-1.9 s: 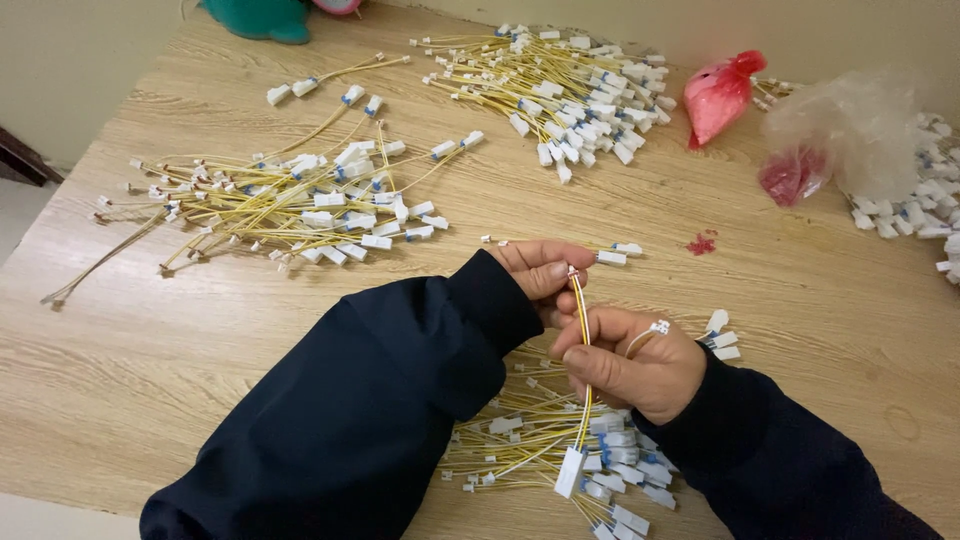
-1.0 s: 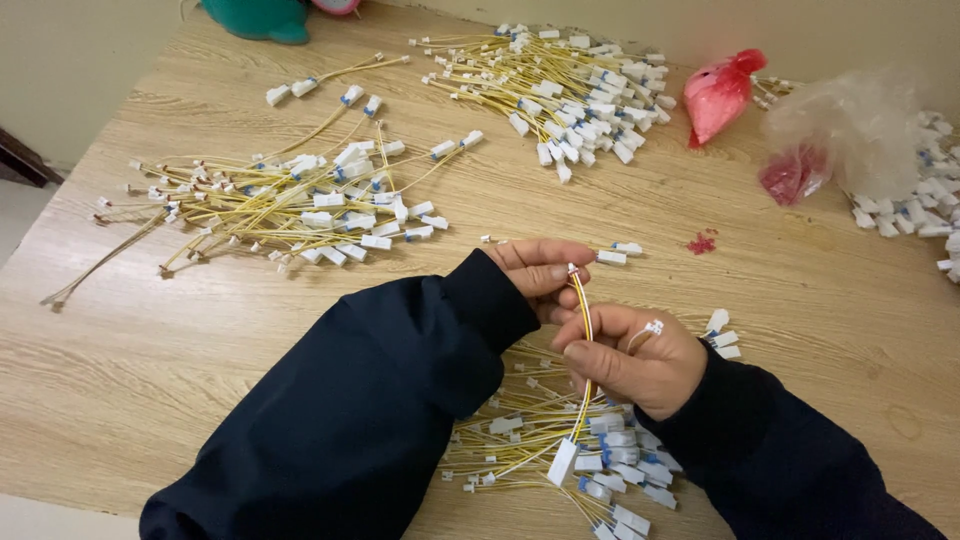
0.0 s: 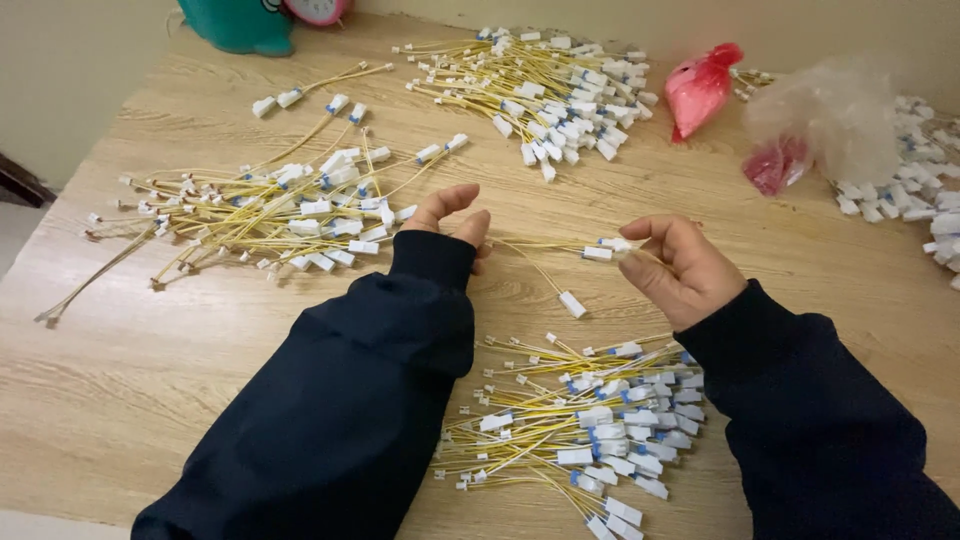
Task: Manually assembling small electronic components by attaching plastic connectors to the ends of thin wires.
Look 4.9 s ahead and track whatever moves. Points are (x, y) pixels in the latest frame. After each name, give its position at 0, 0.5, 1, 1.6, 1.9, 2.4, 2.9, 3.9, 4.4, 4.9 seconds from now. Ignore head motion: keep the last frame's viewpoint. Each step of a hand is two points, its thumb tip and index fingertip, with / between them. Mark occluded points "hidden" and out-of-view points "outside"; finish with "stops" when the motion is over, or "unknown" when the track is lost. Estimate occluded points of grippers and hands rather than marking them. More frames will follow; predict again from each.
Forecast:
yellow wire with white connectors: (648, 255) (600, 293) (601, 271) (595, 279) (592, 279) (623, 281) (620, 282) (549, 256) stops
left hand: (488, 216)/(475, 189) (584, 301)/(578, 278) (556, 266)/(568, 258) (576, 282)/(574, 272) (573, 280)/(577, 274) (562, 275)/(569, 275) (556, 272)/(566, 276) (546, 296)/(552, 276) (548, 348)/(563, 331) (487, 262)/(487, 246)
right hand: (627, 258)/(630, 233) (596, 301)/(608, 307) (596, 275)/(596, 269) (604, 282)/(603, 274) (608, 280)/(612, 284) (609, 276)/(608, 270) (596, 278)/(595, 272) (586, 338)/(592, 332) (620, 359)/(622, 344) (627, 338)/(627, 324)

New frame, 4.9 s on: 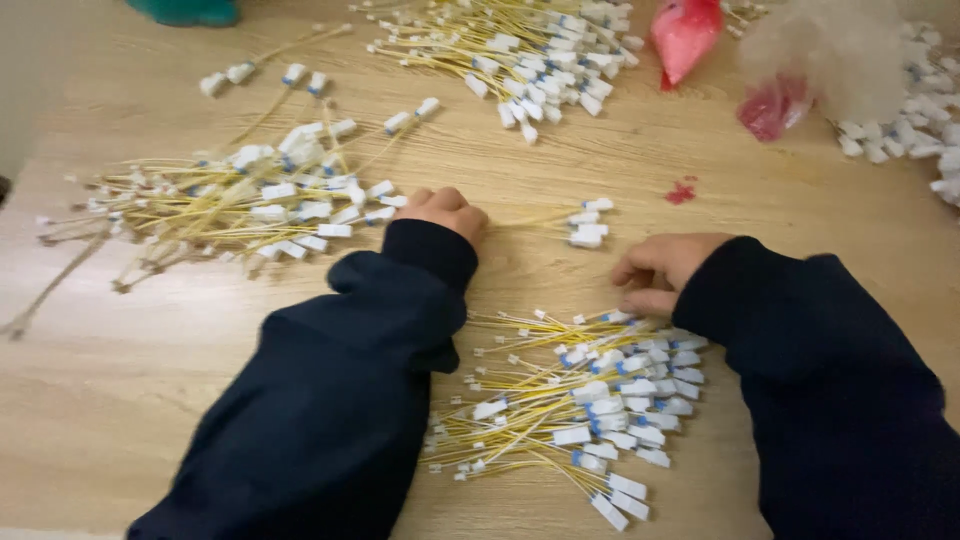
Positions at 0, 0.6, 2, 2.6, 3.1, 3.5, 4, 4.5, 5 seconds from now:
small bunch of yellow wires: (533, 219) (292, 157) (251, 204) hidden hidden hidden hidden hidden hidden
yellow wire with white connectors: hidden hidden (614, 314) (643, 277) (617, 255) (604, 237) (605, 253) (607, 259) (576, 259)
left hand: (474, 234)/(473, 216) (207, 164)/(210, 168) (583, 313)/(588, 295) (581, 309)/(580, 282) (571, 257)/(574, 251) (545, 245)/(553, 234) (543, 244)/(549, 239) (543, 243)/(549, 238) (562, 236)/(563, 228)
right hand: (624, 303)/(624, 288) (627, 289)/(618, 269) (650, 310)/(633, 291) (653, 283)/(665, 278) (633, 265)/(640, 256) (742, 174)/(742, 161) (701, 171)/(706, 167) (696, 170)/(701, 173) (589, 210)/(586, 223)

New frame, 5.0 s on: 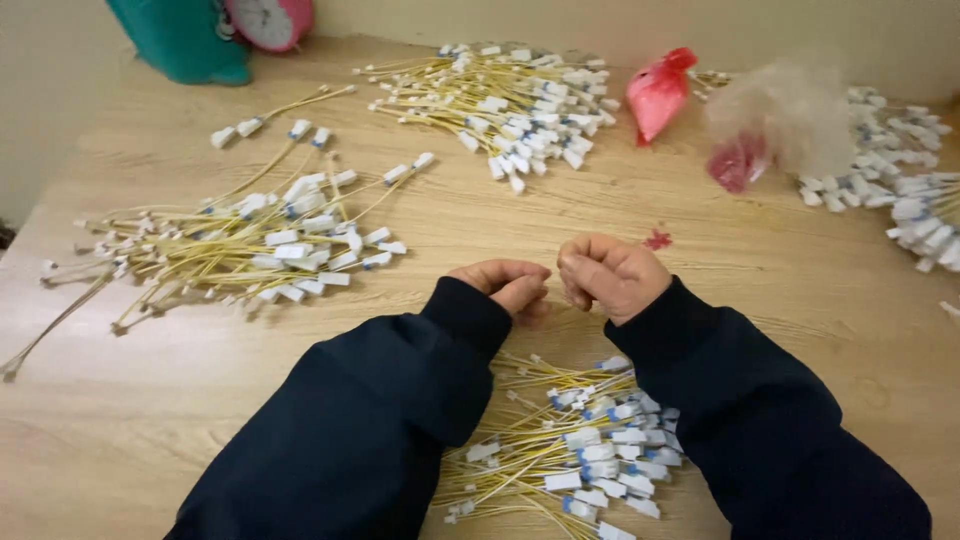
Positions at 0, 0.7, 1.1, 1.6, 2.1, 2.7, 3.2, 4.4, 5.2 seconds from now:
yellow wire with white connectors: (557, 303) (564, 302) (570, 311) (568, 311) (548, 295) (557, 281) (567, 285) (575, 289) (576, 292)
left hand: (543, 281)/(544, 274) (537, 273)/(536, 275) (536, 277)/(539, 280) (530, 272)/(533, 275) (529, 274)/(537, 272) (521, 268)/(511, 246) (526, 269)/(518, 253) (528, 270)/(516, 251) (534, 273)/(521, 253)
right hand: (567, 258)/(565, 270) (541, 259)/(543, 258) (558, 257)/(548, 254) (547, 270)/(541, 261) (545, 274)/(546, 281) (545, 275)/(549, 263) (536, 277)/(532, 272) (542, 276)/(538, 278) (549, 276)/(540, 283)

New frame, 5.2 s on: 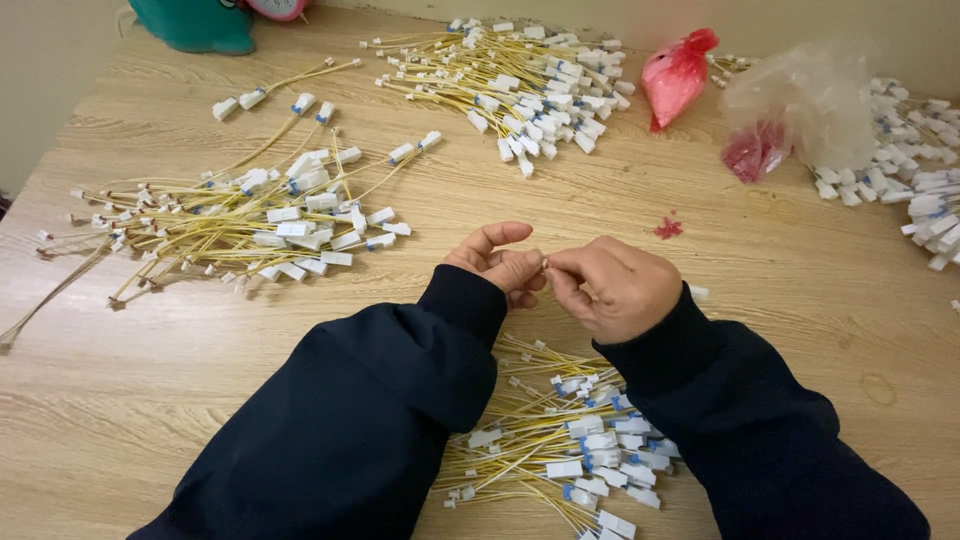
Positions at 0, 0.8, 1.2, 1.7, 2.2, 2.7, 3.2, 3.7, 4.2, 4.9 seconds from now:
right hand: (559, 262)/(550, 269) (553, 266)/(543, 258) (550, 264)/(538, 252) (555, 263)/(531, 259) (552, 267)/(542, 259) (551, 268)/(536, 253) (556, 267)/(550, 256) (558, 264)/(550, 253) (553, 263)/(547, 248) (551, 374)/(562, 364)

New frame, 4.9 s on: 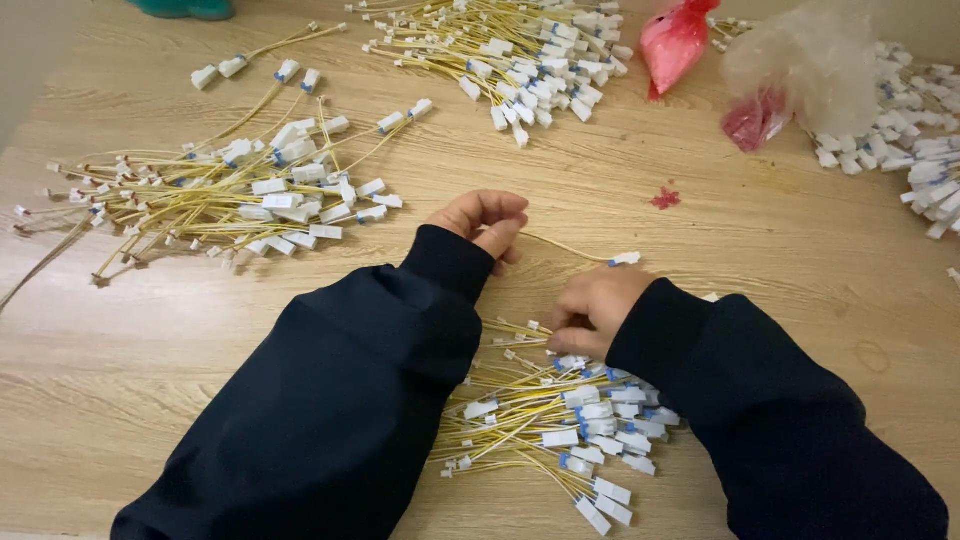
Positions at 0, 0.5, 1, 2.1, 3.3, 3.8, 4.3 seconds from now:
yellow wire with white connectors: hidden (607, 309) (556, 323) (635, 248) (593, 260) (583, 268) (586, 274)
left hand: (520, 221)/(521, 204) (559, 263)/(571, 265) (563, 274)/(573, 280) (539, 246)/(552, 226) (532, 228)/(527, 233) (534, 237)/(535, 234) (539, 247)/(542, 243)
right hand: (548, 345)/(559, 335) (586, 297)/(589, 292) (595, 317)/(589, 306) (703, 263)/(695, 235) (666, 247)/(656, 229) (652, 205)/(653, 199) (648, 195)/(651, 193)

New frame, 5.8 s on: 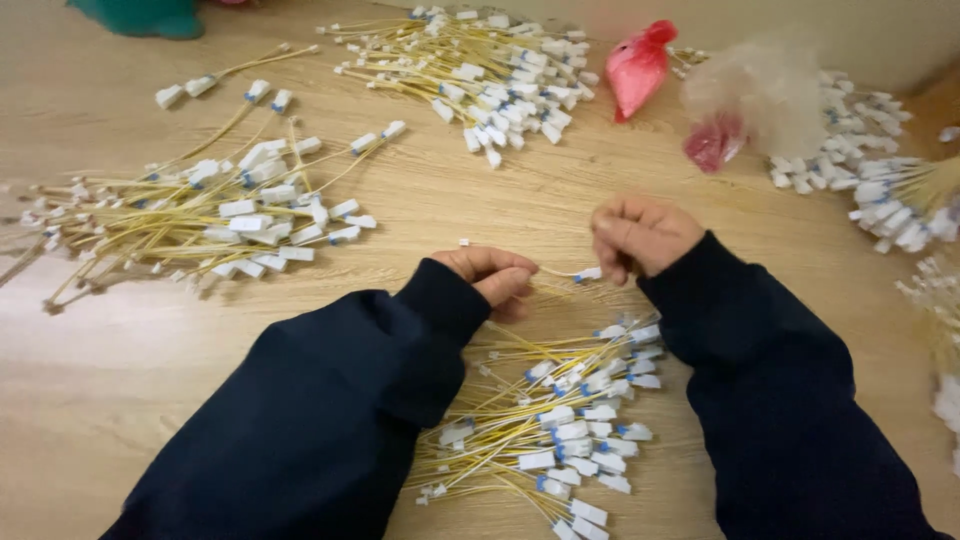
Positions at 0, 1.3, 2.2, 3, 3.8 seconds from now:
yellow wire with white connectors: (570, 297) (563, 280) stops
left hand: (528, 277)/(529, 267) (522, 266)/(525, 262) (526, 265)/(527, 249) (517, 256)/(521, 263) (519, 256)/(521, 265)
right hand: (596, 220)/(600, 241) (533, 262)/(526, 247) (535, 253)/(532, 243) (532, 260)/(526, 259) (528, 260)/(523, 262)

